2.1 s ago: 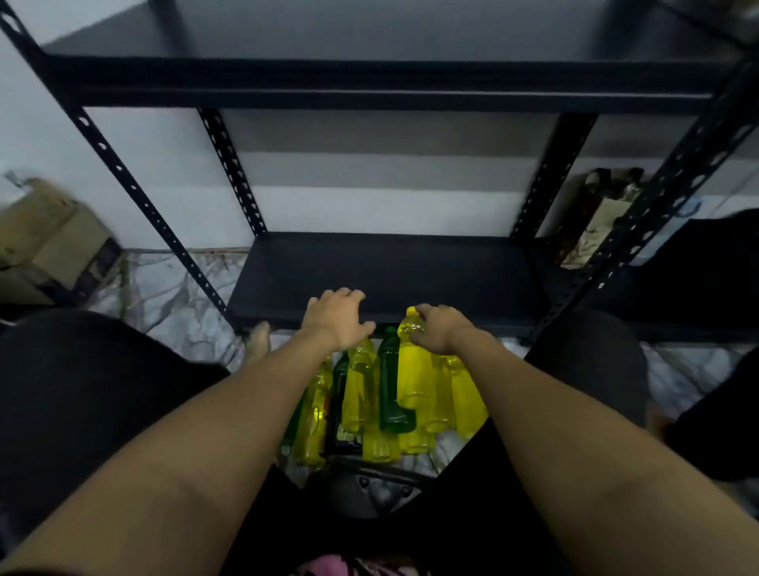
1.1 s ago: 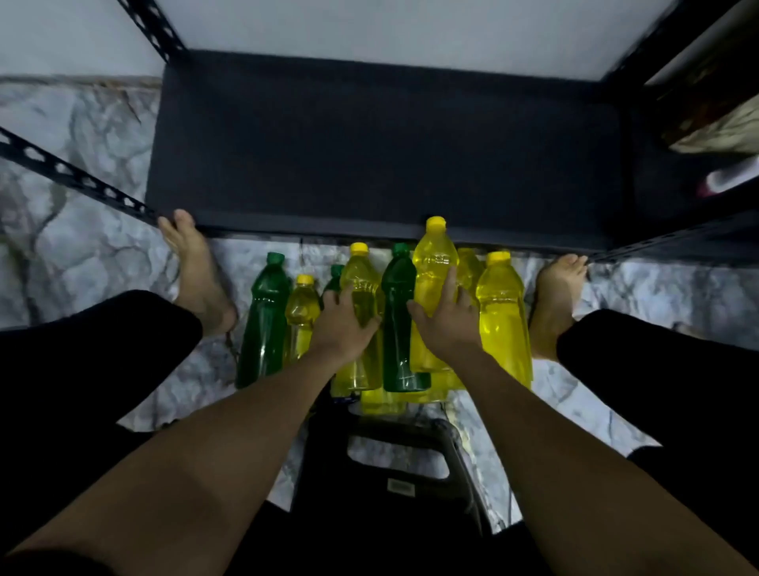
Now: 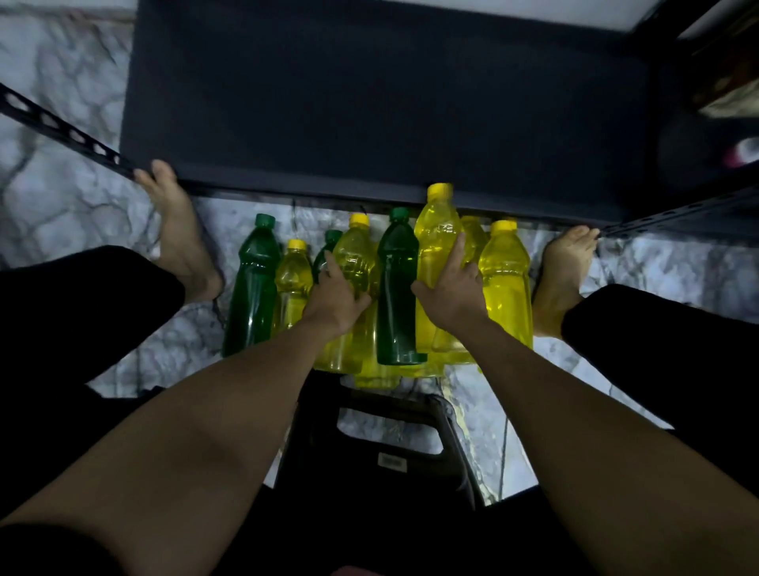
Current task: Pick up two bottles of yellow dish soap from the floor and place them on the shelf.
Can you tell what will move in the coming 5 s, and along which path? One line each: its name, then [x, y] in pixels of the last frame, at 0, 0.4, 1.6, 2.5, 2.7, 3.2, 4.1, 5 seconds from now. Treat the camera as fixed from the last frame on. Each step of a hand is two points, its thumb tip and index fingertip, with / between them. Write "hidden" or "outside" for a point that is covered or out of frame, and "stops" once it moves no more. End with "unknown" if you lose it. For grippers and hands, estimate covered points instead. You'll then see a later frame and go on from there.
yellow dish soap bottle: [438, 268] [438, 297] hidden hidden hidden hidden hidden hidden
left hand: [369, 293]/[323, 246] [361, 294]/[322, 226] unknown
right hand: [413, 280]/[469, 233] [417, 315]/[470, 255] unknown

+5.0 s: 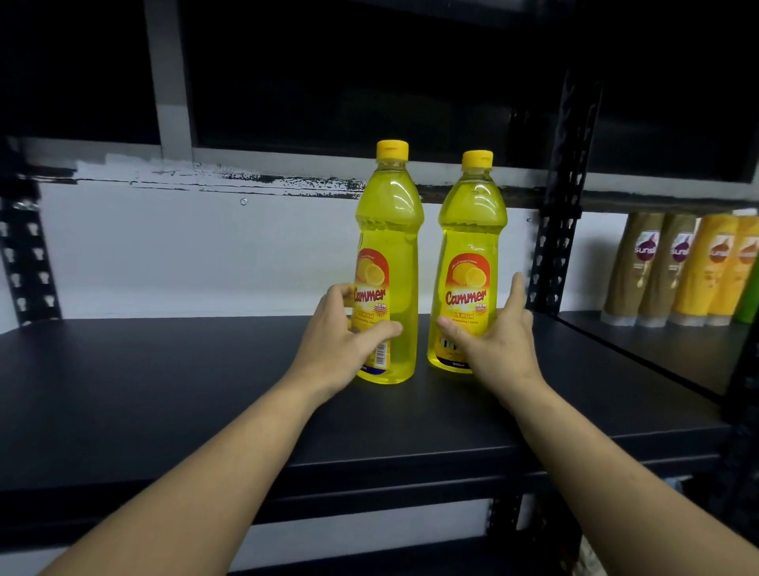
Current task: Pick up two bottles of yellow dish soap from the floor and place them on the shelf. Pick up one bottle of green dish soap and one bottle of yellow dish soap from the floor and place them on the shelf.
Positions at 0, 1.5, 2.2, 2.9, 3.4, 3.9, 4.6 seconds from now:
yellow dish soap bottle: [387, 265] [483, 248] [483, 246] [487, 241] stops
yellow dish soap bottle: [467, 265] [515, 256] [512, 248] [517, 245] [538, 245] stops
left hand: [407, 325]/[368, 293] [468, 302]/[424, 274] [475, 292]/[433, 267] [470, 311]/[432, 248] [467, 354]/[448, 309] [434, 566]/[406, 468] outside
right hand: [440, 320]/[519, 271] [485, 301]/[523, 298] [485, 302]/[542, 278] [494, 295]/[541, 249] [484, 324]/[500, 295] [464, 480]/[454, 434] outside

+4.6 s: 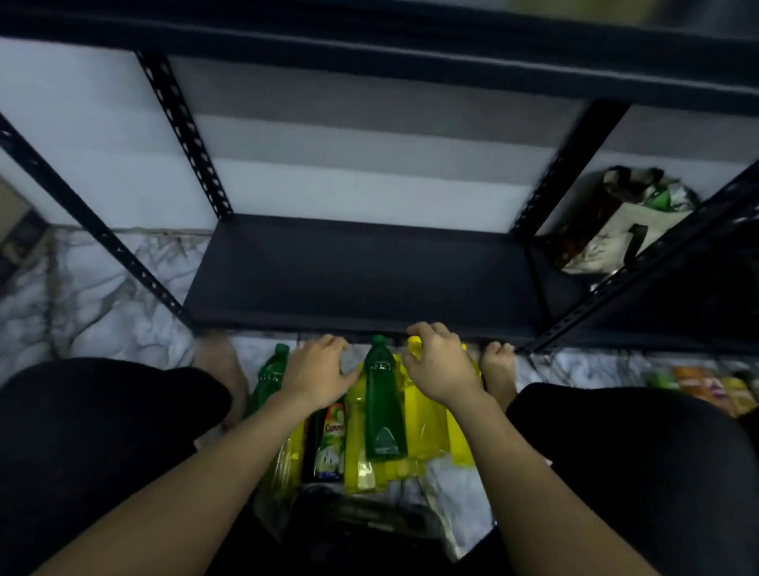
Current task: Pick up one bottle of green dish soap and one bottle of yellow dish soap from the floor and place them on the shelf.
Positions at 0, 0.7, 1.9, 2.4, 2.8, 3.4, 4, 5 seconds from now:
green dish soap bottle: [383, 399] [383, 399] [387, 371] [354, 380] [354, 345] hidden outside outside
yellow dish soap bottle: [423, 404] [423, 404] [418, 372] [416, 379] [436, 331] hidden outside outside
left hand: [360, 368]/[348, 347] [396, 397]/[370, 368] [394, 398]/[357, 364] [365, 389]/[331, 362] [370, 341]/[328, 291] [492, 67]/outside outside outside
right hand: [406, 354]/[411, 332] [417, 399]/[430, 375] [403, 395]/[438, 373] [405, 393]/[440, 361] [423, 338]/[466, 281] outside outside outside

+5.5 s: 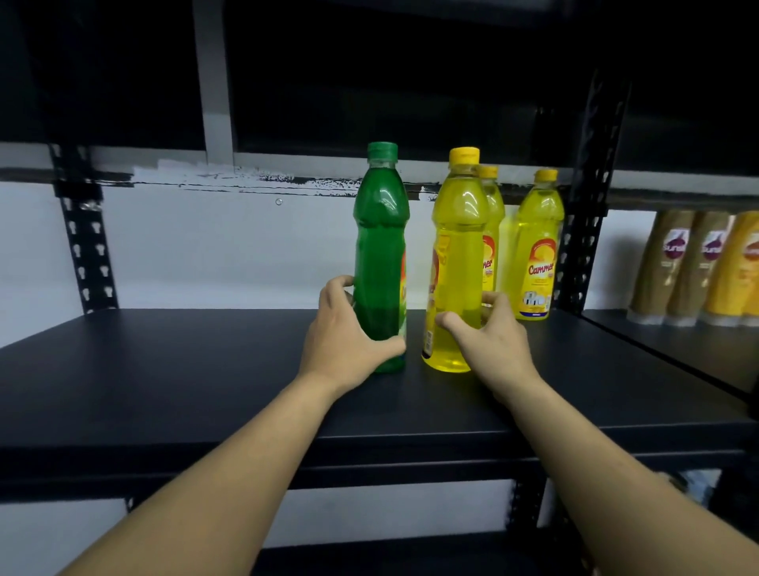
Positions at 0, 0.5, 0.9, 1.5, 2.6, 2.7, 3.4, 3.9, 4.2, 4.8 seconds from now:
green dish soap bottle: [381, 259] [374, 257] [376, 256] [370, 255] [477, 264] [490, 263] [513, 250] [507, 251] stops
yellow dish soap bottle: [457, 261] [459, 261] [462, 258] [471, 257] [564, 263] [577, 263] [565, 254] stops
left hand: [405, 338]/[357, 280] [388, 320]/[350, 277] [397, 319]/[356, 277] [381, 314]/[347, 271] [498, 351]/[431, 265] [510, 349]/[444, 264] [529, 320]/[472, 255] [508, 316]/[464, 258] stops
right hand: [440, 310]/[479, 290] [447, 307]/[483, 290] [450, 300]/[490, 284] [468, 302]/[501, 276] [521, 324]/[608, 269] [536, 322]/[622, 269] [534, 310]/[601, 265] [536, 319]/[599, 264] [542, 319]/[601, 269] [542, 316]/[596, 274]

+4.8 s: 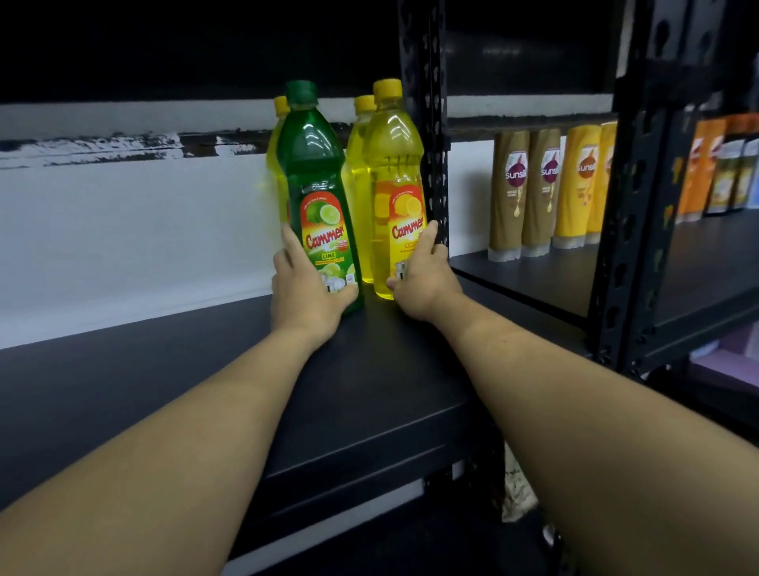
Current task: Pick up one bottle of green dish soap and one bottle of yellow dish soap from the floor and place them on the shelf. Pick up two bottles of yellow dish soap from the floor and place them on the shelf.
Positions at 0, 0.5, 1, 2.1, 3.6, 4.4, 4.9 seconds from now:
green dish soap bottle: [318, 202] [303, 213] stops
yellow dish soap bottle: [397, 192] [381, 186] stops
yellow dish soap bottle: hidden hidden outside outside hidden hidden [2, 341]
yellow dish soap bottle: hidden hidden outside outside outside hidden [423, 281]
left hand: [355, 288]/[284, 222] [338, 346]/[282, 275] outside outside outside unknown
right hand: [391, 277]/[439, 217] [387, 331]/[413, 263] outside outside outside outside [351, 423]/[574, 111]

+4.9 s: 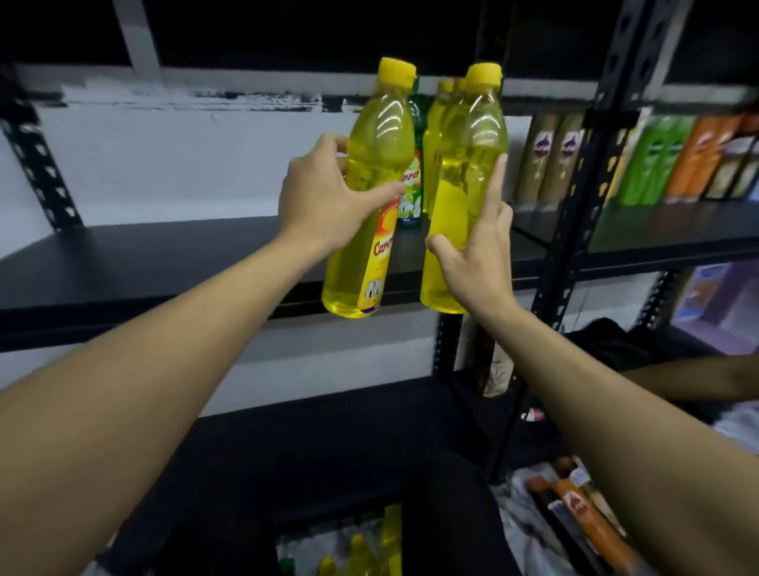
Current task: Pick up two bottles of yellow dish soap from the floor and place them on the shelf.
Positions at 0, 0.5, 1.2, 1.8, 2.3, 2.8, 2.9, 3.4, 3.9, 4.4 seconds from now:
yellow dish soap bottle: [370, 192] [411, 165] [414, 166] [413, 164] [410, 163] [412, 163] [415, 163] stops
yellow dish soap bottle: [465, 192] [482, 164] [481, 164] [477, 164] [475, 163] stops
left hand: [409, 178]/[361, 153] [435, 141]/[401, 125] [436, 186]/[391, 165] [431, 194]/[388, 164] [424, 208]/[389, 174] [419, 206]/[390, 167] [423, 205]/[395, 172] [420, 206]/[396, 185] [422, 206]/[398, 185] [421, 208]/[393, 200]
right hand: [436, 234]/[510, 153] [456, 198]/[514, 129] [447, 201]/[522, 156] [459, 204]/[509, 176] [455, 213]/[491, 192] [452, 210]/[485, 187] [441, 210]/[488, 184] [452, 212]/[485, 182] [445, 207]/[491, 177] [456, 206]/[486, 185]

